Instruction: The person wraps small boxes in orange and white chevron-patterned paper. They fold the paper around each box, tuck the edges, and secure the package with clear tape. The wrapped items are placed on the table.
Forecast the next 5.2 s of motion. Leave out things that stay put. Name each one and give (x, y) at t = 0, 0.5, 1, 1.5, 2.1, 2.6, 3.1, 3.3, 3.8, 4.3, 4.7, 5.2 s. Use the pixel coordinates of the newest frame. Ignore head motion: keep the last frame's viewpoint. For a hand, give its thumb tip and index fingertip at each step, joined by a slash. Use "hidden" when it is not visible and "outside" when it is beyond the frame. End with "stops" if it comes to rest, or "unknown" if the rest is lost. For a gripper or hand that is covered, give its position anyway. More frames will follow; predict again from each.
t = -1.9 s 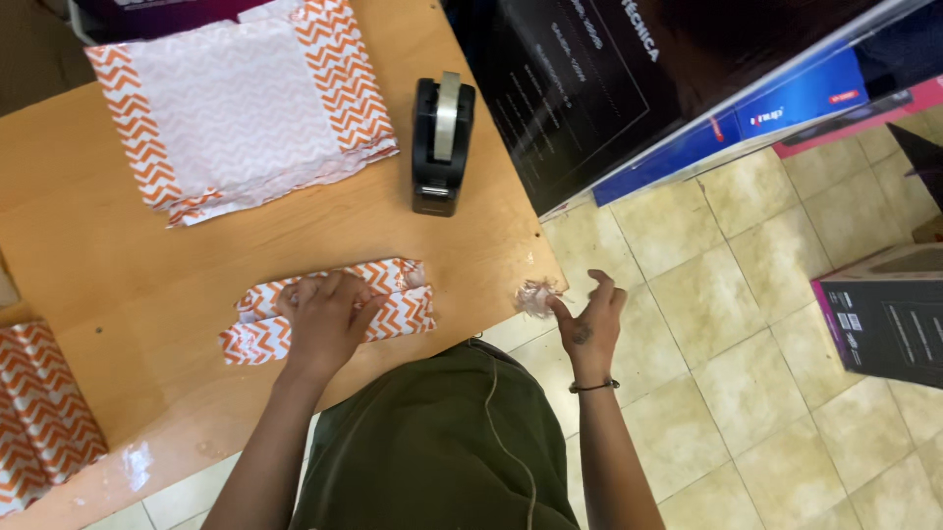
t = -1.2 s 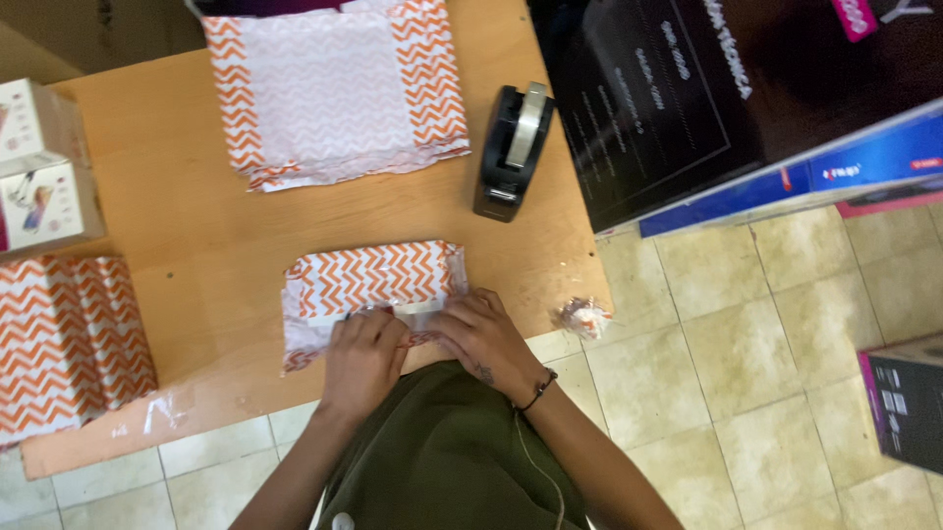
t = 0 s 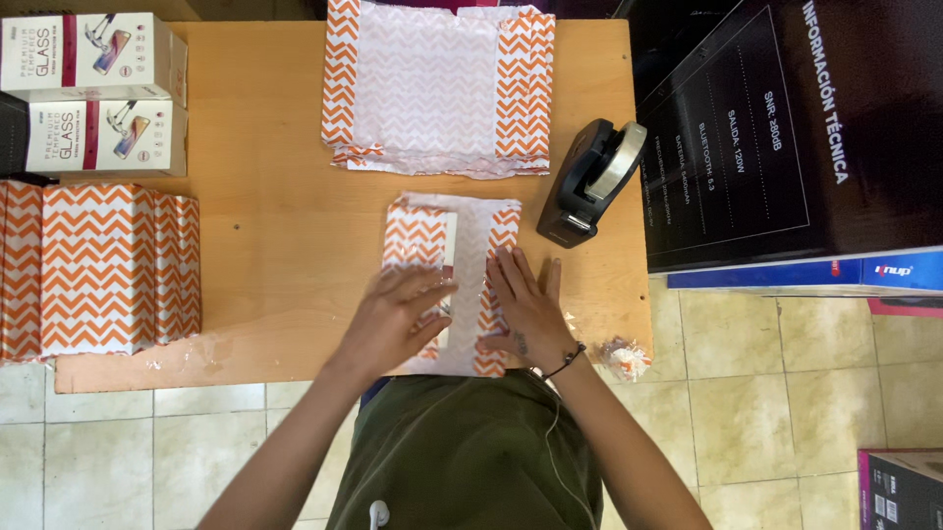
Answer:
orange chevron wrapping paper sheet: (449, 284) (456, 288) (454, 292) (458, 293) (458, 294) (458, 292) (454, 293) (455, 293) (454, 290) (452, 289) (441, 286) (426, 284)
white tempered glass box: (439, 283) (442, 283) (445, 293) (450, 301) (452, 301) (457, 304) (458, 309) (459, 309) (456, 305) (447, 289) (433, 291) (420, 281)
left hand: (450, 323)/(453, 293) (454, 335)/(438, 245) (424, 276)/(404, 244) (415, 284)/(422, 272) (418, 298)/(426, 283) (447, 301)/(438, 280) (440, 309)/(436, 298) (441, 315)/(434, 307) (459, 318)/(454, 278) (455, 326)/(435, 295) (442, 334)/(424, 291) (419, 330)/(414, 285)
right hand: (477, 349)/(491, 263) (452, 323)/(454, 277) (458, 306)/(449, 281) (456, 297)/(448, 277) (456, 300)/(450, 279) (461, 296)/(449, 280) (457, 299)/(448, 280) (467, 287)/(452, 279) (453, 300)/(457, 295) (451, 321)/(459, 319) (627, 340)/(634, 349) (643, 346)/(674, 347)

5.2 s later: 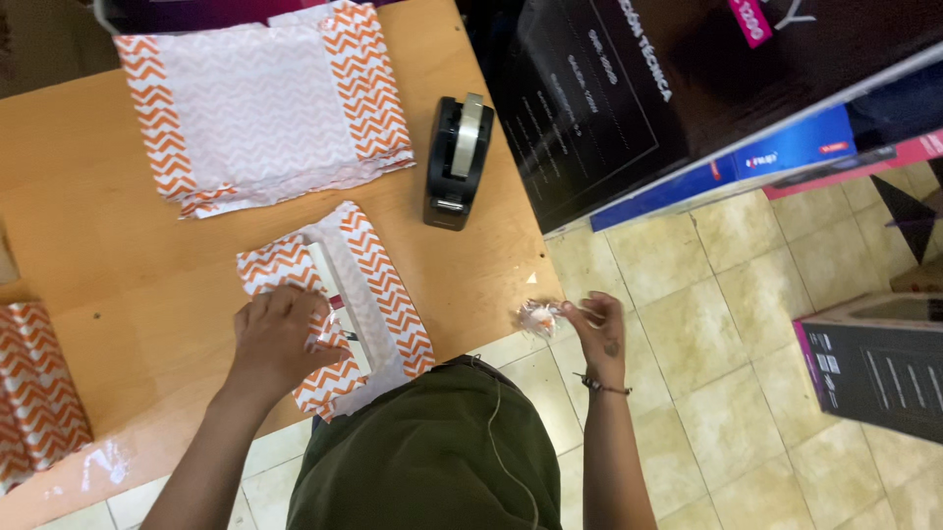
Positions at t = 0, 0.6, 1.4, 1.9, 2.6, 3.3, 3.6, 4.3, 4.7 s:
orange chevron wrapping paper sheet: (336, 311) (335, 312) (298, 335) (297, 337) hidden hidden (330, 320) (276, 121) (271, 110)
white tempered glass box: (330, 309) (328, 307) (318, 314) (320, 307) outside outside stops
left hand: (343, 359)/(324, 316) (313, 349)/(255, 302) (258, 385)/(190, 333) (200, 369)/(181, 364) unknown
right hand: (562, 301)/(591, 293) (344, 332)/(349, 278) (336, 318)/(354, 297) (342, 308)/(352, 296) outside (324, 212)/(334, 196) (425, 316)/(428, 313) (378, 91)/(376, 68) (157, 190)/(146, 181)

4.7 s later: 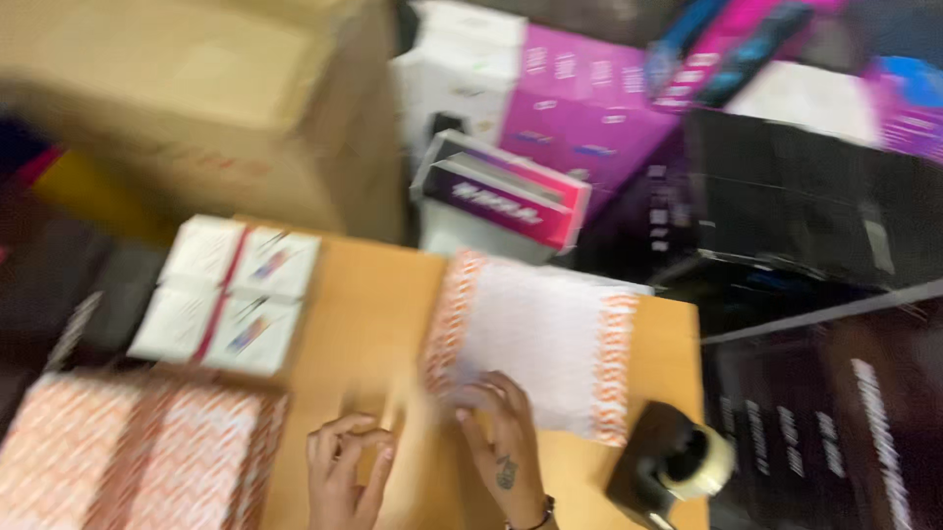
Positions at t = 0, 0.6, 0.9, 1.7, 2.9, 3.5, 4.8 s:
box wrapped in orange chevron paper: (194, 464) (190, 495) (213, 517) outside outside outside outside
left hand: (388, 450)/(389, 436) outside outside outside outside/(481, 498) outside outside
right hand: (462, 409)/(455, 395) (243, 434)/(261, 393) (290, 463)/(301, 423) (489, 521)/(491, 502) outside outside/(500, 527) outside/(497, 519)

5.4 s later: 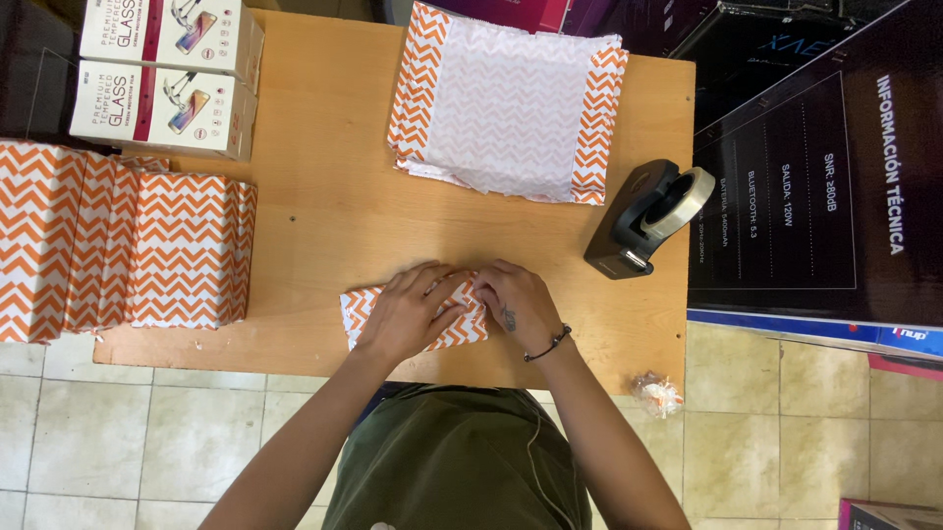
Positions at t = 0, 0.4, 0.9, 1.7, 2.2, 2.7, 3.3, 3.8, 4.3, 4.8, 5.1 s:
left hand: (467, 306)/(467, 275) (464, 306)/(466, 274) (465, 307)/(464, 275) (467, 308)/(467, 279) (465, 309)/(467, 279) (462, 305)/(464, 272) (468, 315)/(464, 273) (469, 297)/(462, 289) (475, 289)/(459, 291) (464, 285)/(449, 286) (460, 285)/(447, 285)
right hand: (481, 292)/(483, 294) (480, 295)/(487, 294) (478, 291)/(483, 291) (487, 306)/(488, 311) (581, 327)/(572, 338) (651, 391)/(660, 408) (635, 360)/(639, 366) (463, 311)/(488, 299) (470, 299)/(485, 287) (501, 293)/(497, 276) (484, 299)/(474, 280)

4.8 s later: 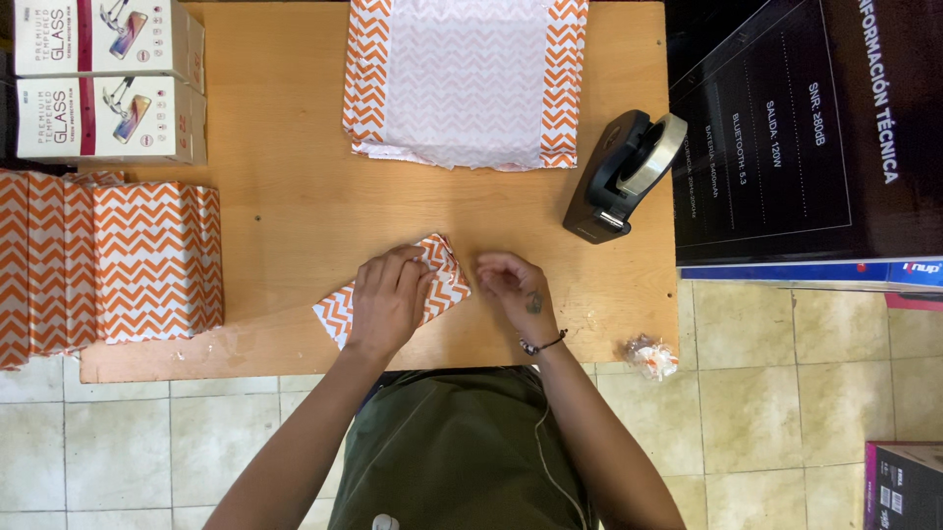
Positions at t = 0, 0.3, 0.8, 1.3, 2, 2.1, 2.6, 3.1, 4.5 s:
box wrapped in orange chevron paper: (392, 294) (393, 295) (392, 296) (396, 295) (405, 311) stops
left hand: (438, 270)/(424, 272) (435, 269)/(422, 271) (442, 275)/(430, 253) (449, 266)/(445, 256) (438, 258)/(439, 249) (436, 258)/(437, 246) (443, 264)/(449, 242) (445, 267)/(452, 240) (462, 283)/(456, 244)
right hand: (482, 273)/(477, 256) (462, 282)/(450, 263) (456, 276)/(460, 271) (457, 277)/(457, 274) (464, 273)/(467, 273) (465, 275)/(466, 273) (465, 282)/(462, 282) (464, 278)/(460, 276) (470, 276)/(471, 277)

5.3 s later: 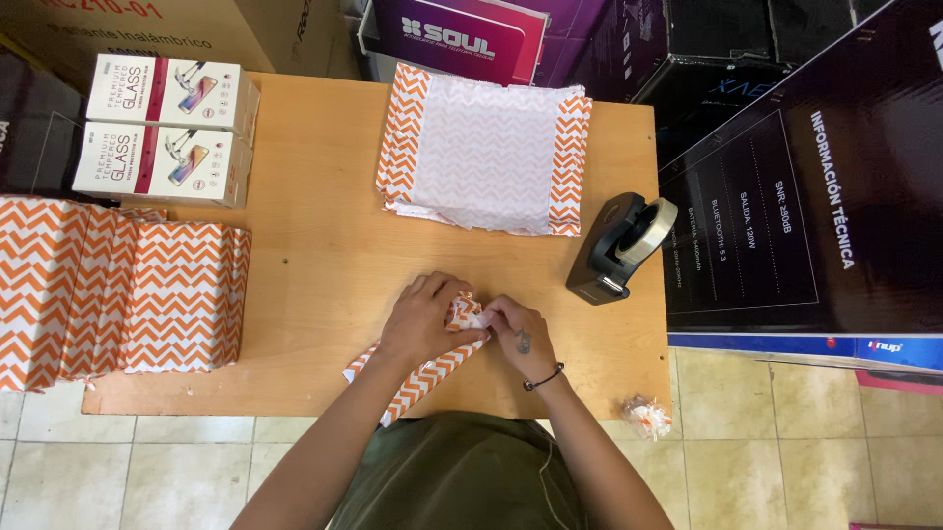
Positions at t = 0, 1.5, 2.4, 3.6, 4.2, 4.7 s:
box wrapped in orange chevron paper: (418, 355) (504, 336) (501, 334) (543, 306) (547, 319) (505, 351)
left hand: (480, 338)/(469, 291) (505, 379)/(519, 301) (512, 350)/(516, 297) (487, 307)/(496, 315) (477, 334)/(473, 321) (478, 352)/(501, 328)
right hand: (488, 314)/(486, 318) (534, 317)/(549, 304) (529, 316)/(524, 298) (522, 325)/(507, 329) (506, 355)/(491, 359) (538, 361)/(504, 367)

